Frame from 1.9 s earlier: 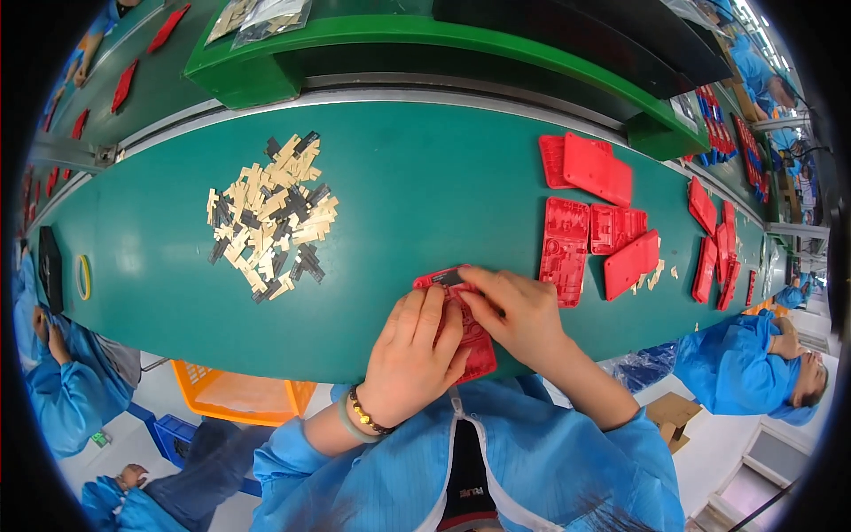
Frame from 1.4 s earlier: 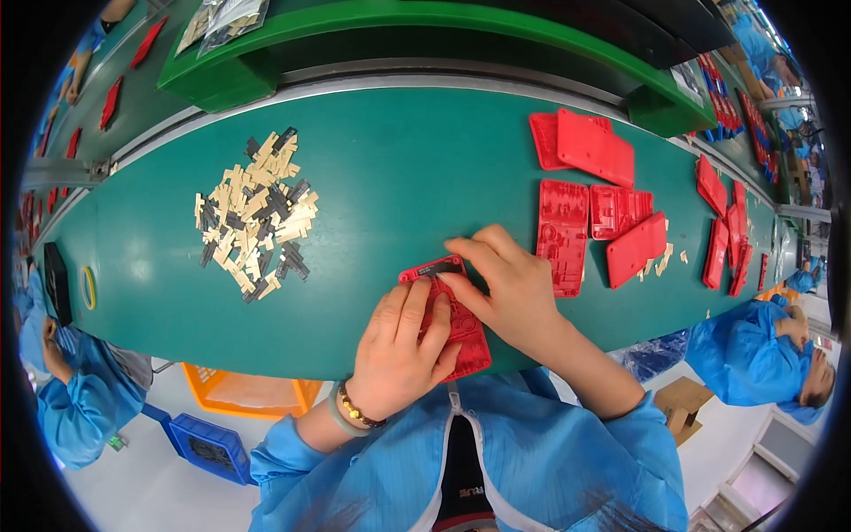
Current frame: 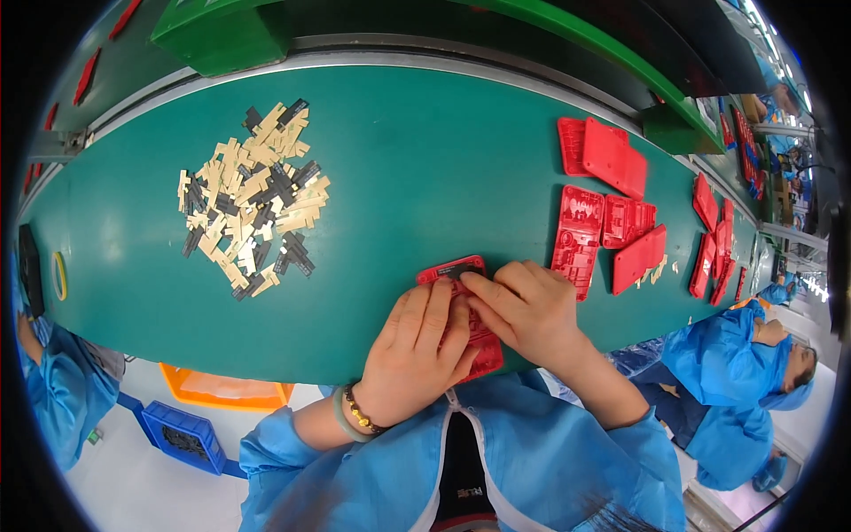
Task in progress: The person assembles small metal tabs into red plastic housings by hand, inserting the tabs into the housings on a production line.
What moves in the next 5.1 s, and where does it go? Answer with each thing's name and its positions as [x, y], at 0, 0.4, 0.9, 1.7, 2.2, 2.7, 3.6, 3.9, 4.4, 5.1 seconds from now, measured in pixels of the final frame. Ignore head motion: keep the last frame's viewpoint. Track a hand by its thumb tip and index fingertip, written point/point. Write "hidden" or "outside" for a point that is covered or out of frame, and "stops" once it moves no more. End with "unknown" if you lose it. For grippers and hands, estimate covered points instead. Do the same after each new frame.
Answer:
red plastic housing: [464, 318] [459, 317] [469, 301] hidden hidden hidden hidden hidden hidden hidden
red plastic housing: [616, 158] [616, 158] [616, 158] [631, 155] [476, 291] [493, 305] [475, 293] [489, 297] [498, 285] [509, 297]
small black metal tab: [457, 271] [454, 267] [464, 242] hidden hidden hidden hidden hidden hidden hidden
small black metal tab: hidden hidden hidden hidden [333, 167] [455, 239] [609, 272] hidden hidden hidden
left hand: [468, 345]/[460, 300] [461, 315]/[467, 265] [433, 296]/[432, 230] [290, 186]/[278, 164] [315, 171]/[309, 157] [366, 239]/[365, 199] [472, 394]/[484, 396] [502, 346]/[517, 339] [504, 343]/[517, 330] [484, 306]/[517, 285]
right hand: [482, 296]/[476, 275] [487, 369]/[487, 346] [506, 362]/[506, 353] [616, 179]/[615, 158] [461, 353]/[443, 312] [462, 231]/[457, 217] [615, 274]/[615, 272] [580, 319]/[602, 298] [516, 343]/[536, 331] [542, 314]/[549, 299]

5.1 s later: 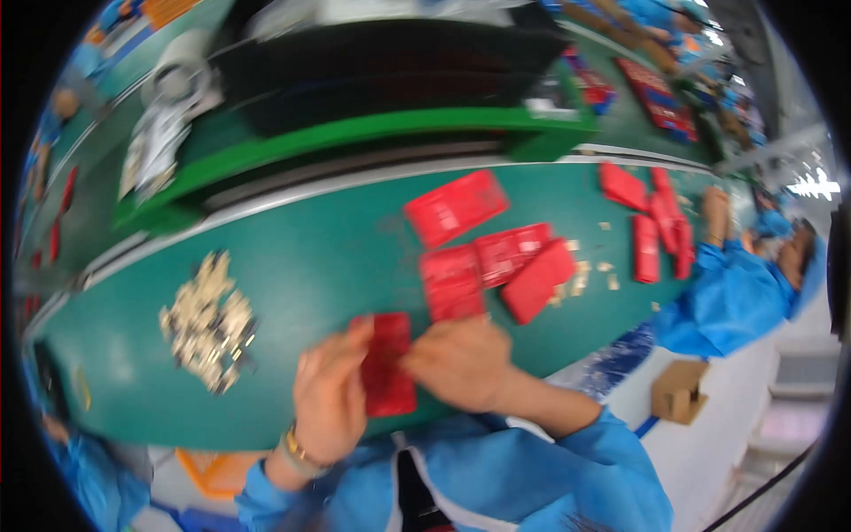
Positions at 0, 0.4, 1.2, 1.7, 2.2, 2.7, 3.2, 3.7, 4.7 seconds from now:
red plastic housing: [384, 364] [357, 373] [398, 376] [399, 378] [398, 380] [391, 381] [393, 376] [399, 375] [364, 391]
small black metal tab: hidden [406, 357] [370, 348] [367, 351] [362, 352] [355, 352] [361, 348] hidden hidden
left hand: [362, 377]/[375, 354] [349, 396]/[334, 387] [382, 405]/[368, 379] [384, 407]/[371, 381] [383, 408]/[369, 384] [379, 406]/[365, 381] [383, 402]/[367, 374] [383, 374]/[371, 340] [344, 362]/[343, 340]
right hand: [421, 370]/[412, 357] [426, 370]/[413, 356] [376, 343]/[379, 343] [375, 346]/[378, 346] [371, 349]/[380, 347] [374, 344]/[383, 333] [394, 370]/[381, 341] [430, 419]/[417, 396] [386, 432]/[375, 406]

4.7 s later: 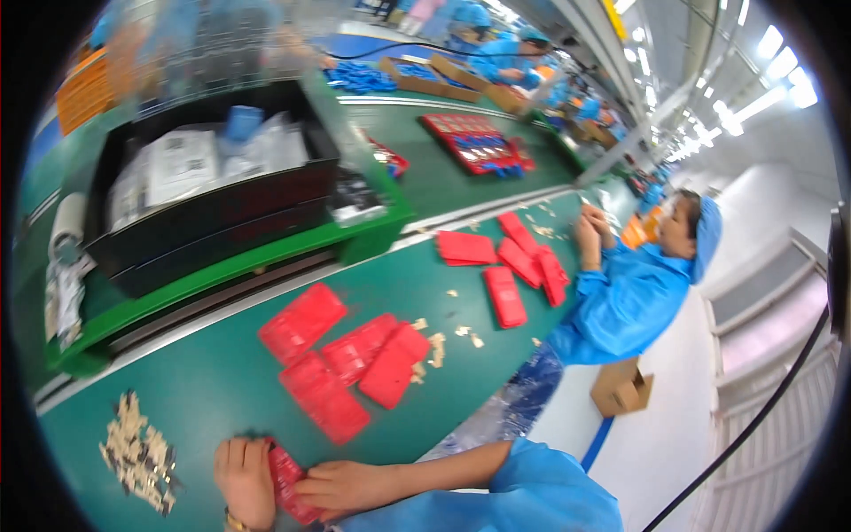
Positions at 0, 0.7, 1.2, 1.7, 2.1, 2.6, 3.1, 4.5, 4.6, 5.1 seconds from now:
red plastic housing: [303, 322] [303, 322] [307, 314] [241, 413] [264, 477] [264, 477] [264, 477] [276, 480] [278, 481] [291, 483]
small black metal tab: hidden hidden hidden [160, 479] [257, 461] [270, 448] [293, 469] [279, 450] [288, 449] [270, 435]
left hand: [267, 460]/[261, 441] [222, 467]/[208, 424] [154, 465]/[151, 460] [167, 461]/[159, 461] [253, 470]/[245, 466] [272, 465]/[275, 450] [295, 493]/[289, 486] [279, 467]/[275, 456] [275, 460]/[274, 442] [292, 496]/[282, 475]
right hand: [322, 514]/[304, 493] [329, 505]/[317, 491] [278, 360]/[250, 337] [278, 405]/[246, 418] [275, 467]/[258, 455] [274, 456]/[261, 448] [299, 458]/[295, 459] [395, 394]/[397, 382] [404, 376]/[412, 359] [278, 429]/[281, 428]

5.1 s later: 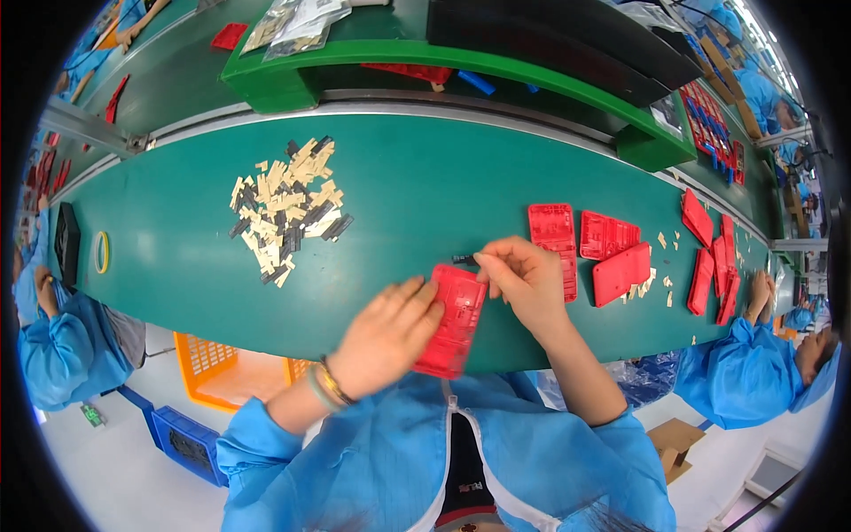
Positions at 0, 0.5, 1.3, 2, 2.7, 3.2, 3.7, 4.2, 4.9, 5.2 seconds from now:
red plastic housing: [449, 321] [463, 332] [466, 330] [471, 329] [567, 111] [558, 109] stops
red plastic housing: [553, 249] [553, 249] [553, 249] [553, 249] [553, 249] [553, 249] [460, 298] [471, 290] stops
small black metal tab: [465, 259] [461, 287] [453, 287] hidden hidden hidden hidden hidden hidden hidden
small black metal tab: hidden hidden hidden hidden [337, 231] [395, 258] [439, 295] [467, 311] [504, 355] [496, 323]
left hand: [428, 335]/[440, 308] [452, 343]/[454, 311] [446, 341]/[449, 315] [458, 321]/[463, 283] [335, 234]/[331, 218] [382, 259]/[380, 254] [415, 297]/[421, 300] [455, 320]/[463, 314] [492, 361]/[500, 348] [481, 333]/[487, 319]
right hand: [481, 257]/[483, 258] [472, 282]/[475, 286] [465, 290]/[470, 280] [476, 362]/[482, 337] [573, 182]/[563, 147] [498, 271]/[490, 246] [469, 337]/[465, 309] [482, 309]/[478, 296] [531, 295]/[529, 284] [498, 340]/[509, 310]

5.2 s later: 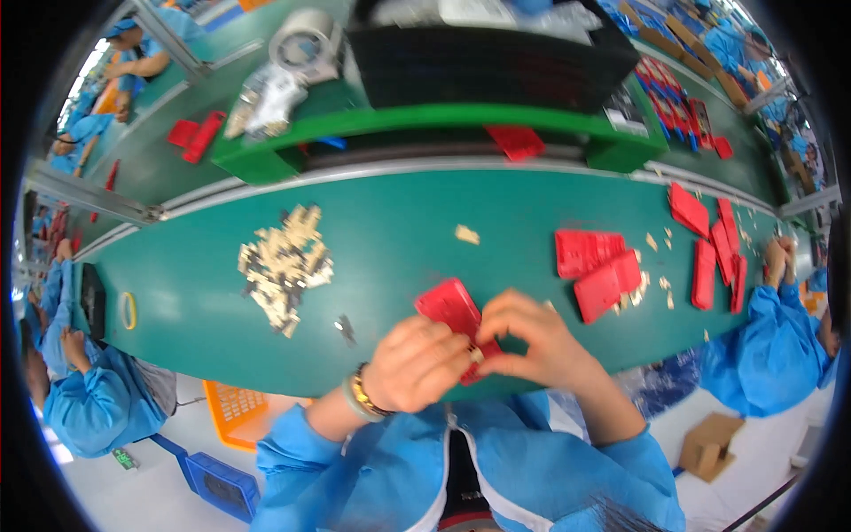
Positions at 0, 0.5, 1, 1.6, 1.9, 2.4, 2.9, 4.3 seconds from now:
red plastic housing: [457, 327] [470, 338] [471, 343] [475, 351] [471, 351] [471, 349] [450, 350] hidden
red plastic housing: [608, 285] [608, 285] [608, 285] [608, 285] [608, 285] [608, 285] [603, 288] [477, 348]
small black metal tab: [476, 355] [466, 329] [458, 307] [456, 311] [455, 310] [446, 312] [438, 313] hidden
small black metal tab: [346, 330] [346, 330] [346, 330] [346, 330] [346, 330] [346, 330] [346, 330] [444, 322]
left hand: [464, 365]/[466, 353] [455, 327]/[465, 313] [455, 380]/[459, 347] [465, 376]/[461, 341] [464, 368]/[459, 339] [463, 336]/[463, 301] [476, 408]/[485, 354] [449, 336]/[449, 299]
right hand: [481, 370]/[486, 342] [511, 329]/[511, 317] [468, 300]/[471, 304] [464, 305]/[468, 308] [466, 312]/[468, 298] [527, 323]/[527, 303] [631, 303]/[615, 268] [503, 320]/[509, 299]

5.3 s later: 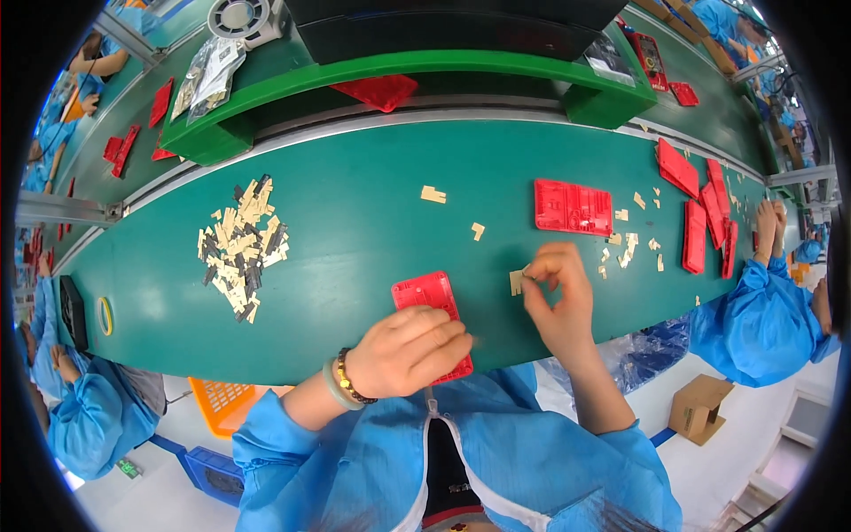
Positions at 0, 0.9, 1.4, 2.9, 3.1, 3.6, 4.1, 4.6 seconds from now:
red plastic housing: [432, 325] [432, 325] [433, 330] [451, 137] [451, 85] stops
red plastic housing: [573, 207] [573, 207] [573, 207] [573, 207] [566, 206] [446, 269] [434, 282] [434, 282]
small black metal tab: hidden hidden hidden [275, 237] [267, 234] [359, 262] [435, 330] [441, 327]
left hand: [453, 357]/[463, 344] [383, 295]/[386, 267] [430, 344]/[426, 314] [272, 246]/[261, 234] [270, 239]/[265, 235] [358, 276]/[355, 269] [418, 302]/[429, 303] [442, 345]/[455, 340]
right hand: [526, 276]/[533, 263] [429, 288]/[438, 279] [432, 281]/[442, 282] [482, 171]/[481, 137] [571, 192]/[565, 149] [444, 296]/[423, 291] [451, 338]/[444, 338] [466, 339]/[455, 334]

